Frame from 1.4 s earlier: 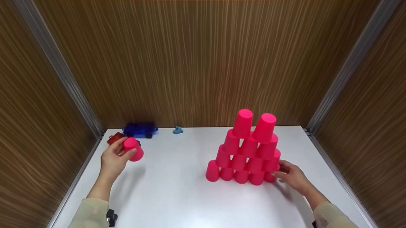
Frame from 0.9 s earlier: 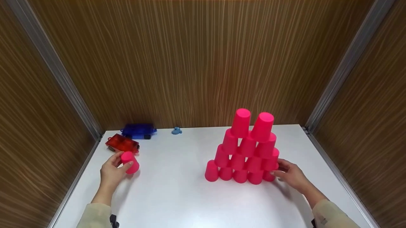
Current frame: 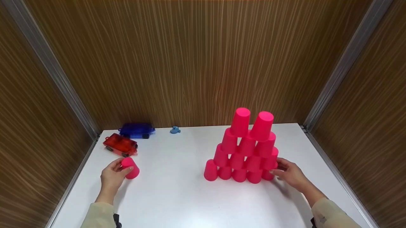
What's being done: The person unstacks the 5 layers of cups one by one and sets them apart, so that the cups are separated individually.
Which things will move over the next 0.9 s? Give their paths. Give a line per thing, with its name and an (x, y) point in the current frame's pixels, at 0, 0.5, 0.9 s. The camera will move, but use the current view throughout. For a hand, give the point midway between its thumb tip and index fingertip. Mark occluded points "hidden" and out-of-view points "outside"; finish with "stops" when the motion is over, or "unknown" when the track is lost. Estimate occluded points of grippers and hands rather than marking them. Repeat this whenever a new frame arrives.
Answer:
left hand: (131, 161) (129, 159) (128, 145)

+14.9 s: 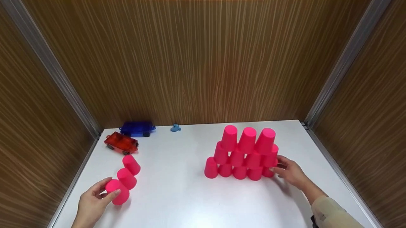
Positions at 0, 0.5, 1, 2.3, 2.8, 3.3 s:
left hand: (121, 181) (122, 186) (123, 187) (122, 186) (124, 161) (178, 127)

